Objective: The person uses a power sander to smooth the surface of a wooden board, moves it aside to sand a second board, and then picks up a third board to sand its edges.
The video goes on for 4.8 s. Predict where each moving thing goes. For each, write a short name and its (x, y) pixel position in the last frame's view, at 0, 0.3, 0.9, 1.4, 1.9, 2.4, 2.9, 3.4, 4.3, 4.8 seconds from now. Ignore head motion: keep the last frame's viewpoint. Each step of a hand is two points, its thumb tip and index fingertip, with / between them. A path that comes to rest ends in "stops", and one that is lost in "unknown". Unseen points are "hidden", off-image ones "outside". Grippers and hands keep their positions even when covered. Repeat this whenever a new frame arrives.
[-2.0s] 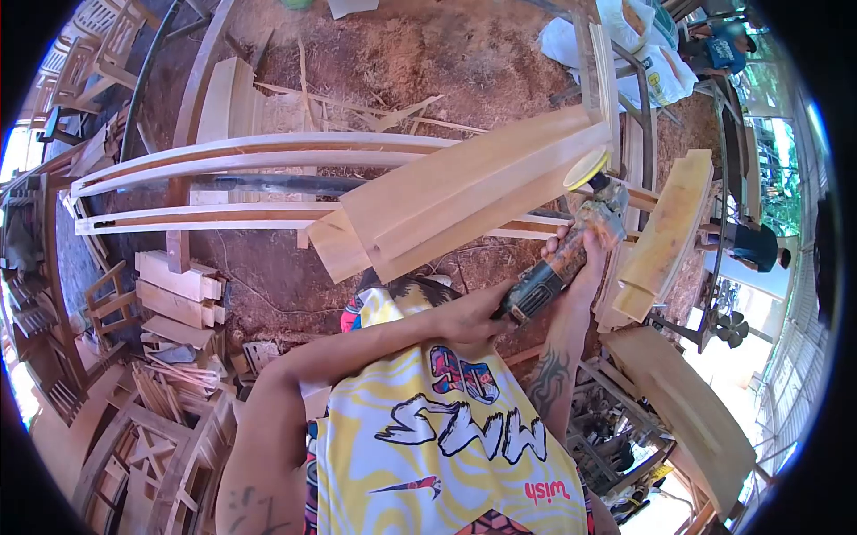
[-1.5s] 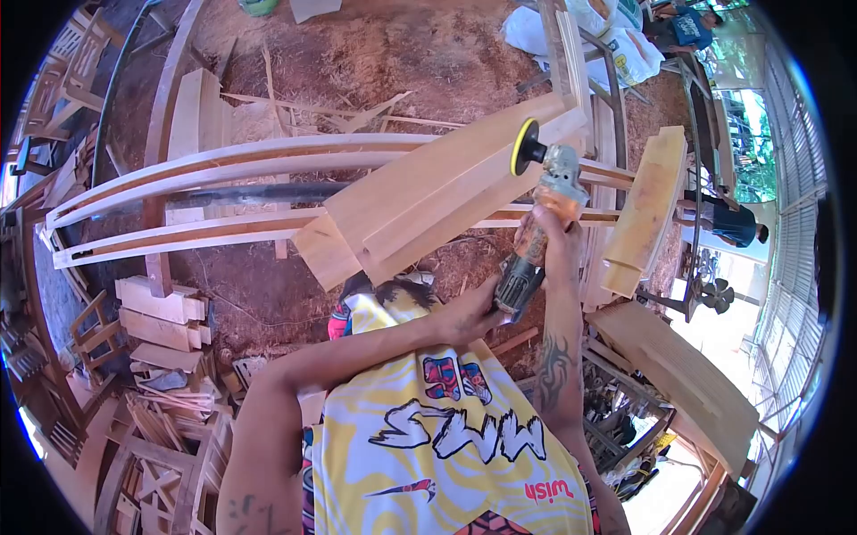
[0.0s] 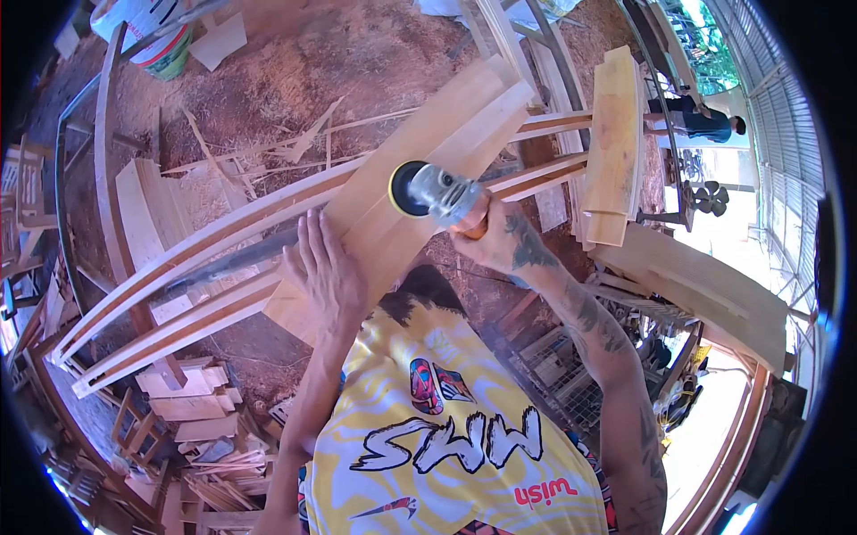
angle grinder with yellow sanding disc: (449, 201) (523, 136) (526, 126) (520, 133) (542, 108) (556, 101) (557, 96) (456, 179) (528, 130) (437, 196)
curved wooden board with tenon ends: (418, 214) (415, 205) (424, 194) (425, 190) (426, 188) (431, 187) (429, 189) (432, 193) (426, 210) (421, 214)
right hand: (456, 234)/(469, 203) (518, 161)/(531, 150) (522, 149)/(535, 140) (522, 158)/(530, 140) (537, 131)/(549, 125) (549, 120)/(559, 119) (547, 117)/(556, 119) (467, 208)/(479, 185) (525, 153)/(546, 140) (448, 229)/(461, 199)

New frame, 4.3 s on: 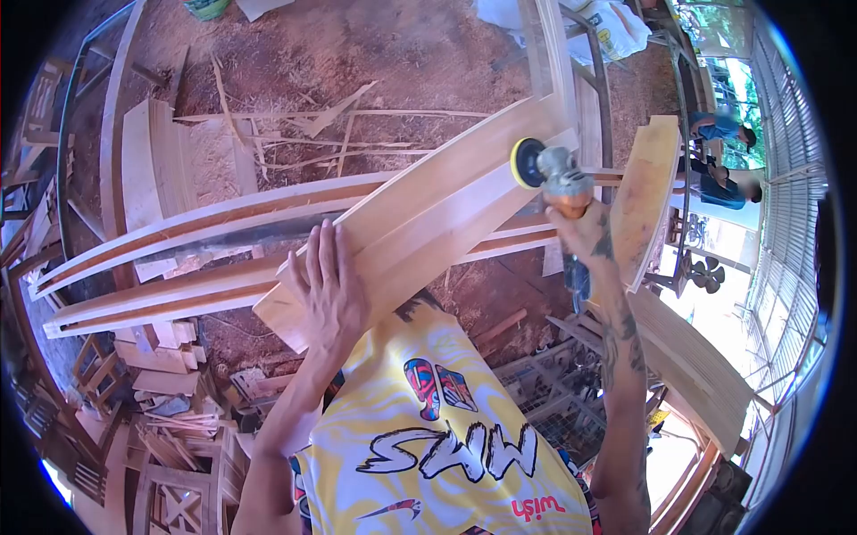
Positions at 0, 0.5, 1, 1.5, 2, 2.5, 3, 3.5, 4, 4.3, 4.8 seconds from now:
angle grinder with yellow sanding disc: (564, 187) (461, 242) (459, 252) (583, 187) (512, 210) (444, 266) (590, 201) (587, 203) (436, 263) (544, 213) (502, 227)
curved wooden board with tenon ends: (439, 238) (428, 251) (436, 233) (452, 219) (458, 218) (452, 232) (447, 235) (444, 239) (445, 244) (445, 237) (439, 236)
left hand: (349, 271)/(335, 229) (345, 269)/(329, 228) (332, 241)/(327, 218) (342, 241)/(338, 213) (349, 234)/(341, 212) (341, 309)/(345, 286) (333, 316)/(338, 290) stops
right hand: (554, 210)/(578, 201) (463, 279)/(484, 251) (465, 285)/(488, 257) (570, 209)/(583, 202) (512, 246)/(531, 225) (463, 300)/(483, 266) (580, 223)/(591, 219) (577, 226)/(587, 221) (456, 294)/(474, 263) (549, 245)/(560, 225) (510, 264)/(523, 242)

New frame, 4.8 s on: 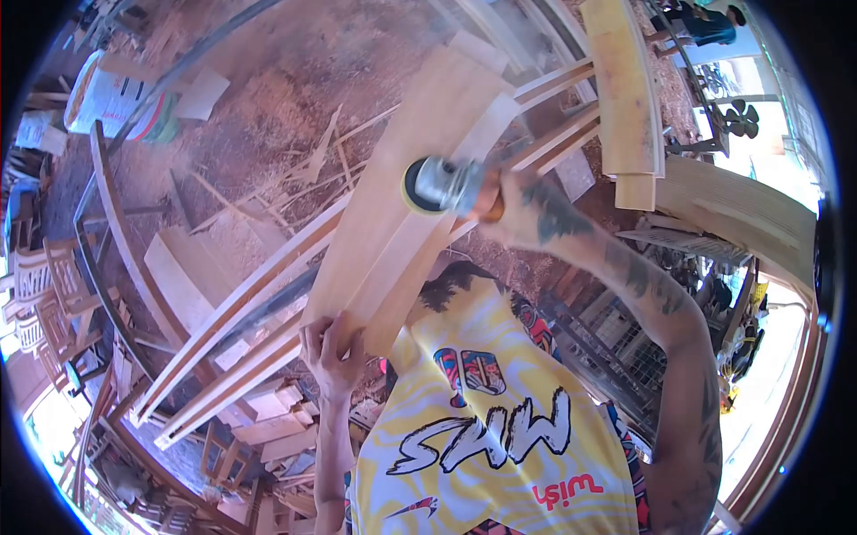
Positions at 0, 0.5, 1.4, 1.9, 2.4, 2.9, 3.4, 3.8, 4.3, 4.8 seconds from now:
angle grinder with yellow sanding disc: (458, 189) (436, 220) (436, 252) (484, 220) (554, 125) (496, 180) (469, 208) (438, 247) (581, 128) (602, 199)
curved wooden board with tenon ends: (415, 225) (413, 231) (411, 232) (419, 228) (425, 219) (422, 223) (406, 240) (409, 240) (432, 211) (437, 207)
left hand: (354, 337)/(343, 316) (356, 334)/(331, 318) (353, 336)/(341, 318) (345, 329)/(341, 315) (346, 330)/(340, 314) (343, 328)/(340, 315) (343, 333)/(339, 318) (326, 330)/(325, 321) (352, 291)/(348, 278) (454, 165)/(446, 153)
right hand: (484, 219)/(490, 191) (466, 244)/(470, 211) (459, 283)/(467, 244) (500, 253)/(511, 217) (553, 152)/(567, 132) (510, 213)/(521, 185) (483, 243)/(492, 208) (462, 275)/(473, 243) (571, 147)/(582, 143) (586, 219)/(592, 215)

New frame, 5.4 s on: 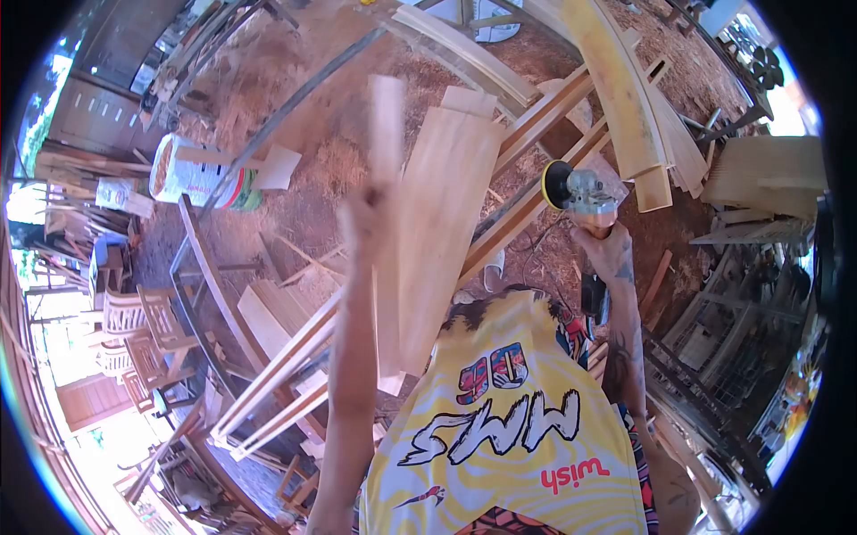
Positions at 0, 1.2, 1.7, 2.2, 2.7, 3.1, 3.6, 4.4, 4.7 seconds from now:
angle grinder with yellow sanding disc: (593, 205) (530, 220) (438, 281) (522, 160) (438, 270) (507, 170) (434, 269) (454, 221) (504, 154)
curved wooden board with tenon ends: (386, 234) (433, 278) (430, 280) (428, 275) (430, 279) (424, 277) (426, 278) (424, 272) (423, 269)
left hand: (384, 190)/(380, 192) (392, 325)/(383, 311) (360, 318)/(345, 308) (363, 315)/(356, 304) stops
right hand: (577, 230)/(591, 225) (524, 253)/(529, 223) (456, 304)/(459, 274) (516, 186)/(540, 167) (452, 293)/(460, 261) (509, 201)/(528, 176) (451, 290)/(459, 259) (473, 246)/(481, 220) (506, 181)/(523, 162)

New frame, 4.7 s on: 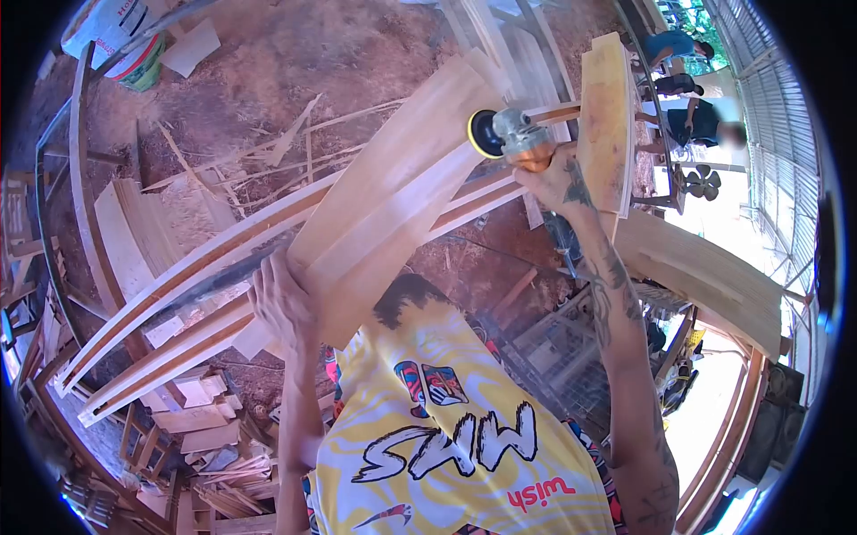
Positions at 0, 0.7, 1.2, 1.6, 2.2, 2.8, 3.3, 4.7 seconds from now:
angle grinder with yellow sanding disc: (524, 144) (535, 164) (439, 223) (553, 160) (496, 207) (512, 163) (434, 220) (450, 248)
left hand: (291, 258)/(284, 246) (292, 260)/(286, 248) (291, 263)/(284, 246) (309, 268)/(295, 249) (325, 251)/(322, 229) (305, 242)/(295, 232) (306, 240)/(297, 232) (349, 293)/(340, 260)
right hand: (517, 170)/(531, 159) (522, 194)/(536, 185) (449, 256)/(464, 230) (541, 186)/(556, 180) (497, 243)/(508, 216) (509, 194)/(527, 175) (446, 249)/(458, 219) (466, 279)/(475, 238)

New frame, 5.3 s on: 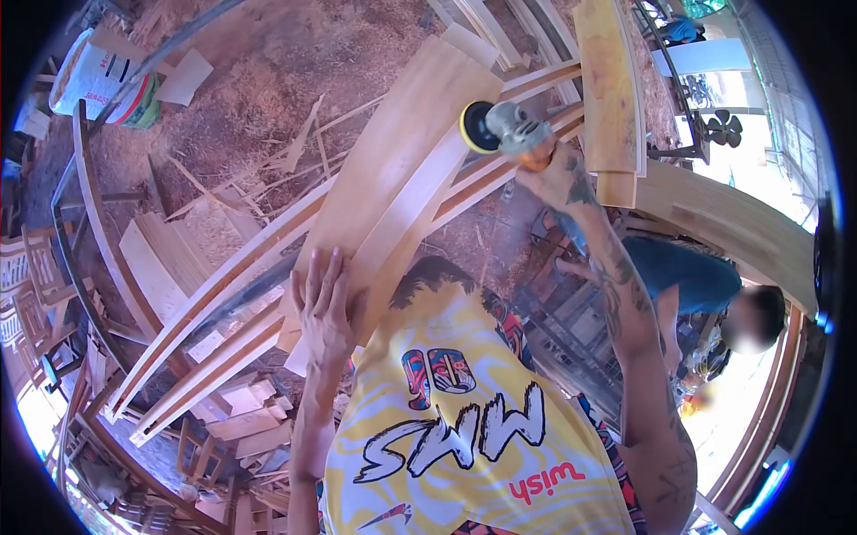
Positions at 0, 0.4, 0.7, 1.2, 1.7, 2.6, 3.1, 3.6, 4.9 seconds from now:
angle grinder with yellow sanding disc: (520, 136) (430, 225) (514, 108) (453, 165) (483, 146) (450, 179) (568, 138) (595, 159) (525, 110)
curved wooden board with tenon ends: (399, 225) (399, 229) (396, 219) (395, 222) (391, 224) (402, 236) (382, 217) (272, 174) (408, 177)
left hand: (361, 292)/(346, 261) (360, 291)/(345, 263) (358, 293)/(343, 264) (359, 293)/(342, 271) (358, 294)/(342, 277) (313, 308)/(291, 277) (432, 193)/(426, 183) (172, 249)/(170, 233) (397, 278)/(384, 262)
right hand: (517, 171)/(533, 149) (457, 245)/(467, 211) (514, 141)/(528, 128) (473, 195)/(479, 166) (496, 176)/(508, 150) (471, 205)/(474, 174) (556, 164)/(559, 149) (581, 184)/(583, 171) (536, 140)/(545, 121)

